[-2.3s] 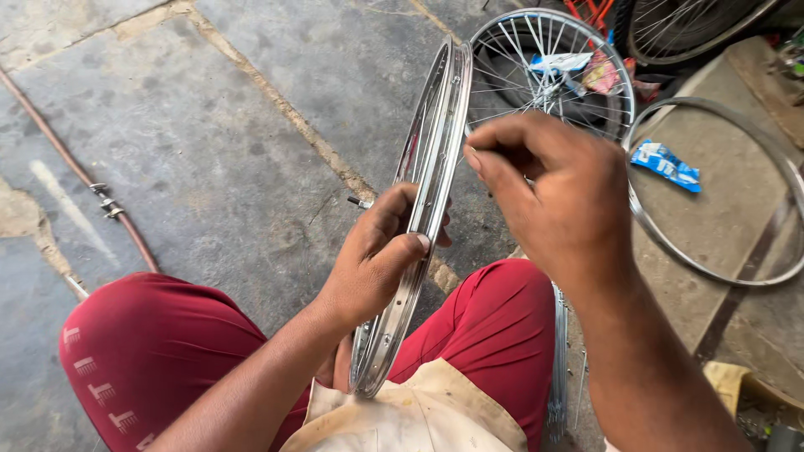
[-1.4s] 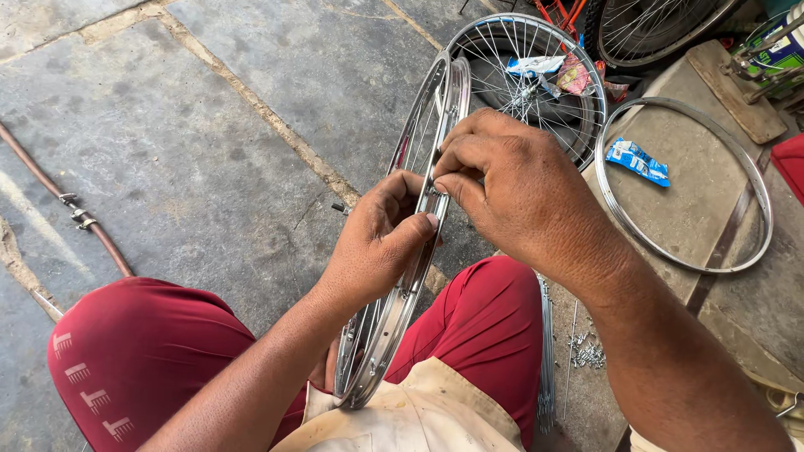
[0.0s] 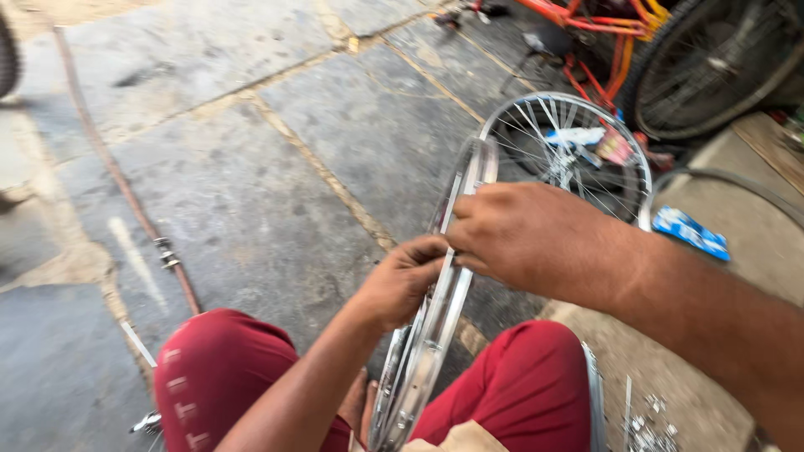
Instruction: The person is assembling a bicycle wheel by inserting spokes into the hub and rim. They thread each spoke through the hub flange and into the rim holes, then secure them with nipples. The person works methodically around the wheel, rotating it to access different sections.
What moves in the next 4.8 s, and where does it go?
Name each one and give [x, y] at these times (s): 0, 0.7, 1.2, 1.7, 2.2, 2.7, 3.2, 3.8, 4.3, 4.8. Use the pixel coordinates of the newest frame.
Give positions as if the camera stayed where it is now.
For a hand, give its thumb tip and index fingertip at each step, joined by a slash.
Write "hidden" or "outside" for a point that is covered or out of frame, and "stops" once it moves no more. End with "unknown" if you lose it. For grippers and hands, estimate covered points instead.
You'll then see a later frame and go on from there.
partly spoked silver bicycle wheel with hub: [433, 299] [432, 281] [443, 255] [443, 238] [441, 267] [423, 267] [419, 275] [426, 252] [361, 249] [428, 264]
left hand: [454, 259]/[463, 254] [452, 245]/[464, 239] [454, 237]/[466, 237] [441, 228]/[451, 227] [438, 254]/[443, 234] [429, 274]/[424, 230] [415, 347]/[411, 308] [397, 276]/[395, 255] [385, 381]/[367, 369] [404, 275]/[404, 242]
right hand: [456, 272]/[463, 250] [463, 261]/[466, 242] [467, 262]/[468, 238] [479, 263]/[483, 262] [449, 262]/[448, 262] [435, 242]/[437, 226] [408, 234]/[417, 218] [541, 344]/[553, 328] [594, 421]/[591, 405] [602, 415]/[603, 412]

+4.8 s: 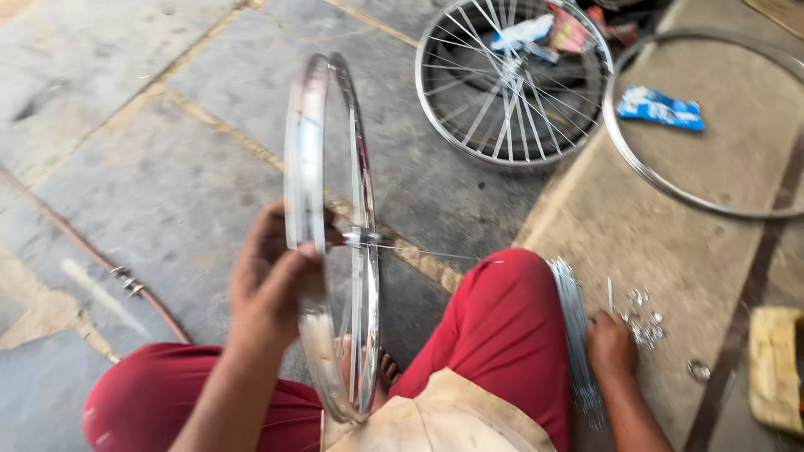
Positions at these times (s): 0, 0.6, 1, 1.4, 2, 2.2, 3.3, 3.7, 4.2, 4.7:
partly spoked silver bicycle wheel with hub: [337, 239] [350, 248] [341, 248] [341, 253] [342, 234] [344, 228] [344, 245] [345, 255] [331, 234] [310, 233]
left hand: [309, 259]/[305, 221] [363, 249]/[355, 219] [370, 251]/[365, 216] [365, 250]/[360, 212] [371, 221]/[382, 213] [367, 211]/[378, 205] [342, 207]/[358, 188] [330, 209]/[346, 189] [274, 178]/[308, 173] [292, 197]/[273, 172]
right hand: [593, 322]/[594, 319] [392, 214]/[392, 202] [350, 214]/[357, 203] [345, 219]/[353, 209] [359, 245]/[354, 206] [357, 242]/[356, 201] [330, 246]/[328, 202] [342, 235]/[344, 197] [371, 268]/[371, 259] [338, 218]/[329, 219]

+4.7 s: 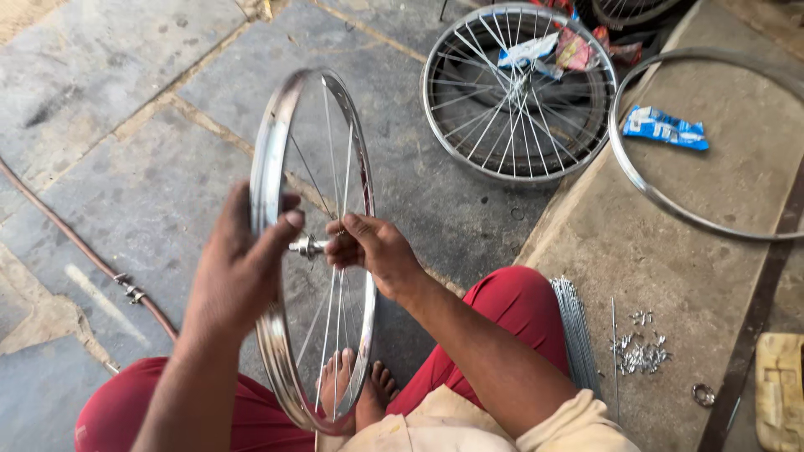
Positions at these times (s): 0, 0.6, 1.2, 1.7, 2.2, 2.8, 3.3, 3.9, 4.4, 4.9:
partly spoked silver bicycle wheel with hub: [314, 249] [330, 263] [335, 257] [314, 241] [324, 249] [347, 253] [337, 260] [338, 263] [341, 216] [349, 196]
left hand: [298, 216]/[280, 189] [315, 293]/[307, 260] [299, 257]/[313, 231] [360, 356]/[345, 345] [288, 271]/[294, 223] [346, 266]/[342, 239] [365, 266]/[355, 231] [367, 256]/[358, 217] [367, 217]/[376, 211] [364, 199]/[380, 195]
right hand: [342, 233]/[333, 234] [330, 209]/[327, 204] [341, 275]/[341, 237] [652, 342]/[656, 330] [645, 319]/[661, 318] [540, 214]/[544, 199] [336, 234]/[343, 222] [349, 244]/[349, 235] [383, 235]/[378, 206] [398, 214]/[392, 187]

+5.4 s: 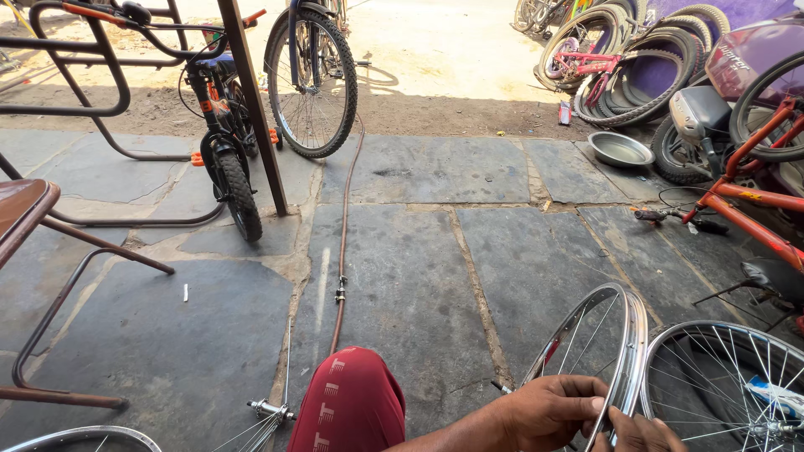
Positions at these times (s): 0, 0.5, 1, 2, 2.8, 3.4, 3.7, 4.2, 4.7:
partly spoked silver bicycle wheel with hub: [583, 380] [585, 396] [555, 411] [515, 397] [456, 397] [452, 384] [476, 378] [464, 393] [453, 382]
left hand: [597, 397]/[601, 408] [598, 396]/[605, 403] [597, 388]/[578, 384] [548, 373]/[543, 391] [469, 356]/[481, 384] [451, 336]/[460, 353] [440, 332]/[445, 354] [381, 407]/[378, 424] [367, 401]/[375, 428]
right hand: [600, 433]/[614, 404] [598, 433]/[619, 407] [608, 445]/[626, 439] [529, 411]/[498, 415] [476, 406]/[454, 417] [462, 403]/[443, 419] [458, 441]/[456, 439] [485, 438]/[487, 431] [480, 433]/[484, 427]

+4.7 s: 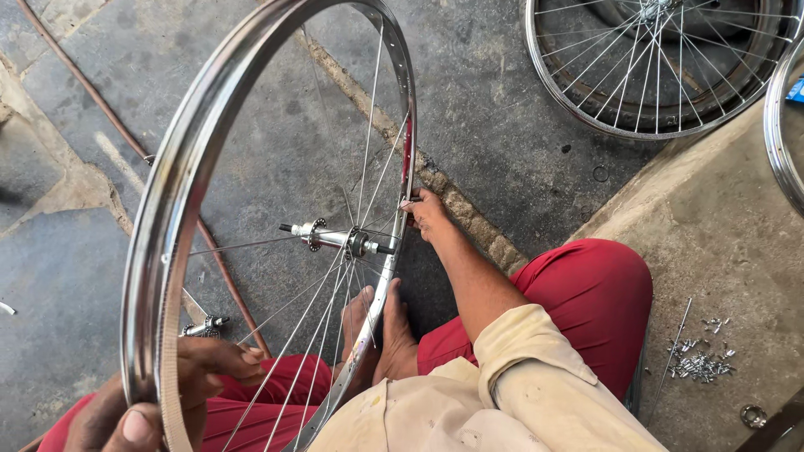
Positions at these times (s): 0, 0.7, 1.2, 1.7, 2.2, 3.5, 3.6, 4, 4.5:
partly spoked silver bicycle wheel with hub: [279, 235] [266, 239] [243, 238] [260, 228] [259, 234] [246, 222] [252, 219] [251, 216] [271, 252]
left hand: [143, 381]/[213, 360] [111, 389]/[204, 381] [139, 351]/[158, 362] [178, 313]/[198, 321] [187, 287]/[214, 287] [192, 302]/[194, 293] [196, 302]/[198, 292] [191, 290]/[201, 298] [177, 270]/[226, 262]
right hand: [398, 200]/[400, 192] [386, 229]/[385, 226] [384, 228]/[383, 224] [397, 244]/[401, 232] [371, 282]/[374, 276] [375, 244]/[376, 242] [375, 244]/[376, 243] [396, 235]/[399, 230] [355, 260]/[360, 239]

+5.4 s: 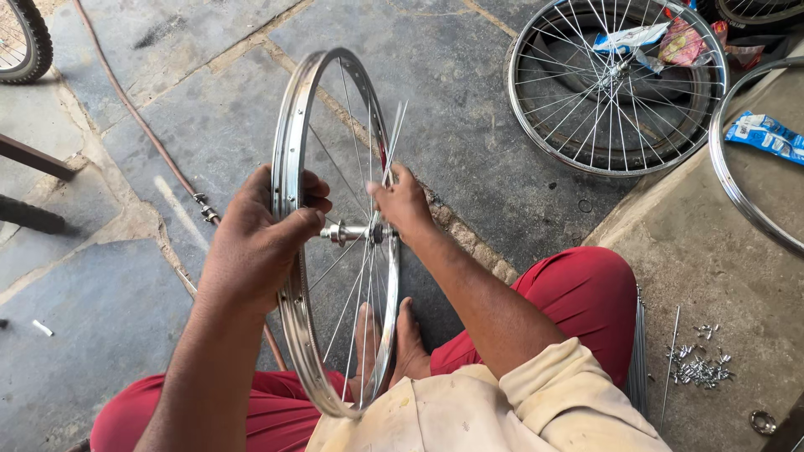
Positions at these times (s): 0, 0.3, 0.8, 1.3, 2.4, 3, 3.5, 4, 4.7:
partly spoked silver bicycle wheel with hub: [337, 232] [339, 236] [344, 235] [346, 233] [353, 223] [367, 156] [372, 183] [376, 209] [320, 180]
left hand: [321, 216]/[317, 186] [318, 204]/[316, 177] [329, 200]/[327, 175] [329, 198]/[327, 174] [320, 180]/[347, 184] [315, 208]/[328, 192] unknown
right hand: [373, 183]/[394, 171] [381, 187]/[390, 189] [360, 187]/[360, 176] [357, 175]/[357, 168] [367, 250]/[368, 205] [701, 333]/[715, 332] [677, 346]/[680, 335] [698, 336]/[695, 330] [702, 248]/[695, 239]

